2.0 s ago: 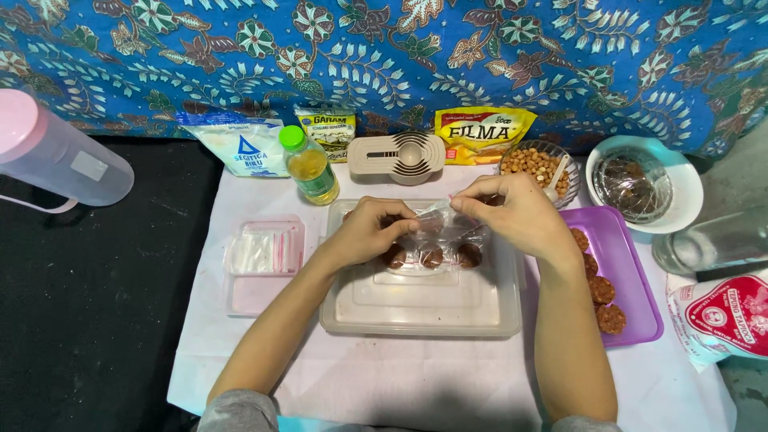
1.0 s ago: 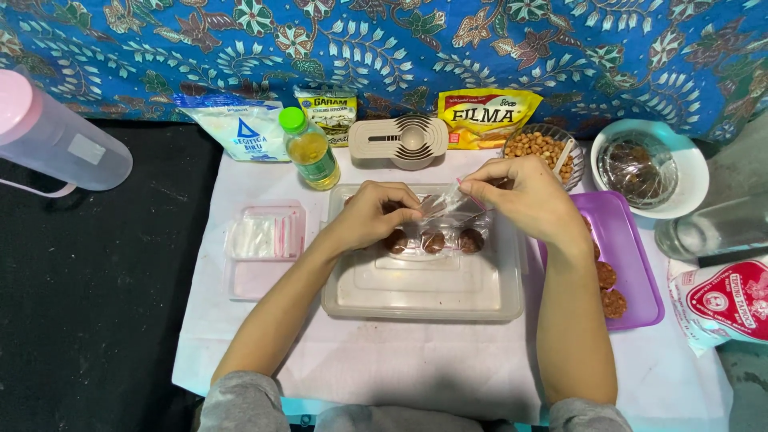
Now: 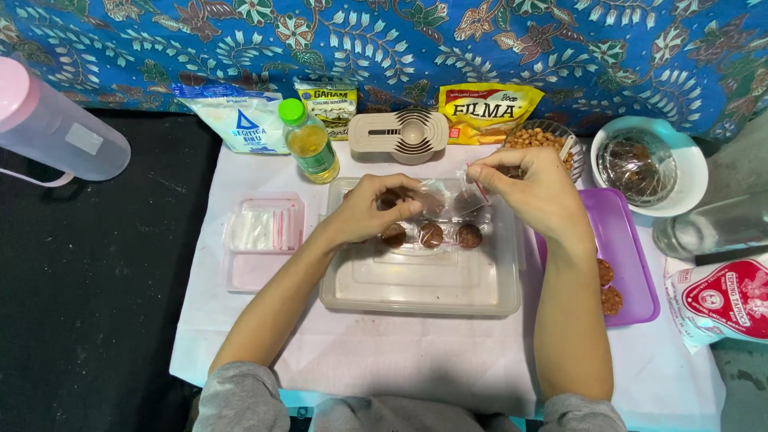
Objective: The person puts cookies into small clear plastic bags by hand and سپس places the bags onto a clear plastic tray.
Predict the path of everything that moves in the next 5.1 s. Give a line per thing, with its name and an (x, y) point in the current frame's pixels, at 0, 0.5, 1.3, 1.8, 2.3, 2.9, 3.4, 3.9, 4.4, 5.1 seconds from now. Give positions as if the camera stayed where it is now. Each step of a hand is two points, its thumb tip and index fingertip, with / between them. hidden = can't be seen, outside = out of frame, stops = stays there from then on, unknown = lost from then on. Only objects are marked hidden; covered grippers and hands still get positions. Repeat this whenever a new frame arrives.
small clear plastic bag with pink strip: (451, 198) (446, 200) (415, 216) (407, 211) (417, 222) (427, 219) (427, 219) (428, 221) (427, 219) (429, 215)
left hand: (421, 208)/(425, 193) (420, 206)/(419, 196) (420, 195)/(421, 184) (415, 186)/(413, 171) (426, 210)/(427, 196) (424, 205)/(423, 210) (424, 203)/(424, 209) (424, 208)/(424, 212) (424, 206)/(423, 212) (421, 198)/(421, 206)
right hand: (473, 171)/(466, 168) (470, 170)/(464, 167) (425, 209)/(416, 201) (424, 216)/(415, 219) (440, 209)/(434, 209) (428, 204)/(424, 179) (426, 204)/(425, 177) (427, 206)/(429, 188) (429, 206)/(438, 190) (433, 208)/(437, 194)

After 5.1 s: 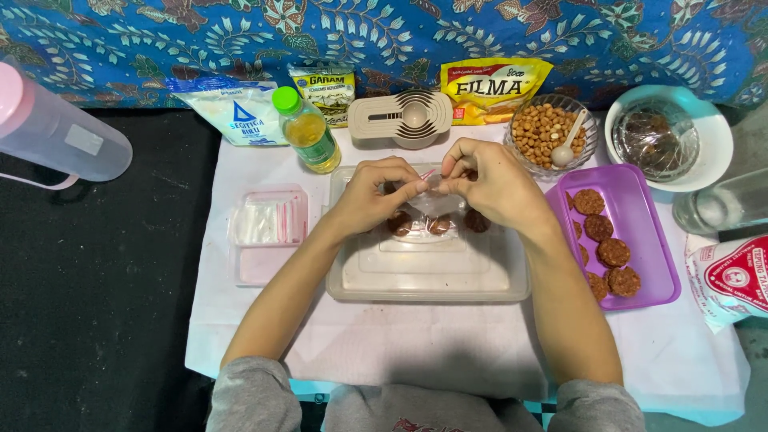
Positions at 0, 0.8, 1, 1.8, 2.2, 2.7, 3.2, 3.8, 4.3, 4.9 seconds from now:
small clear plastic bag with pink strip: (434, 200) (437, 203) (433, 201) (424, 201) (424, 199) (418, 197) (422, 198) (419, 190) stops
left hand: (425, 184)/(425, 191) (426, 187)/(427, 191) (415, 189)/(421, 187) (413, 187)/(418, 186) (412, 187)/(417, 186) (412, 187)/(415, 188) (412, 183)/(415, 184) (406, 173)/(409, 172) stops
right hand: (438, 194)/(442, 179) (440, 195)/(437, 175) (439, 187)/(433, 168) (435, 187)/(431, 181) (431, 189)/(435, 185) (429, 195)/(429, 187) (435, 190)/(431, 171) (437, 187)/(435, 179) (437, 188)/(435, 180) (438, 187)/(432, 170)

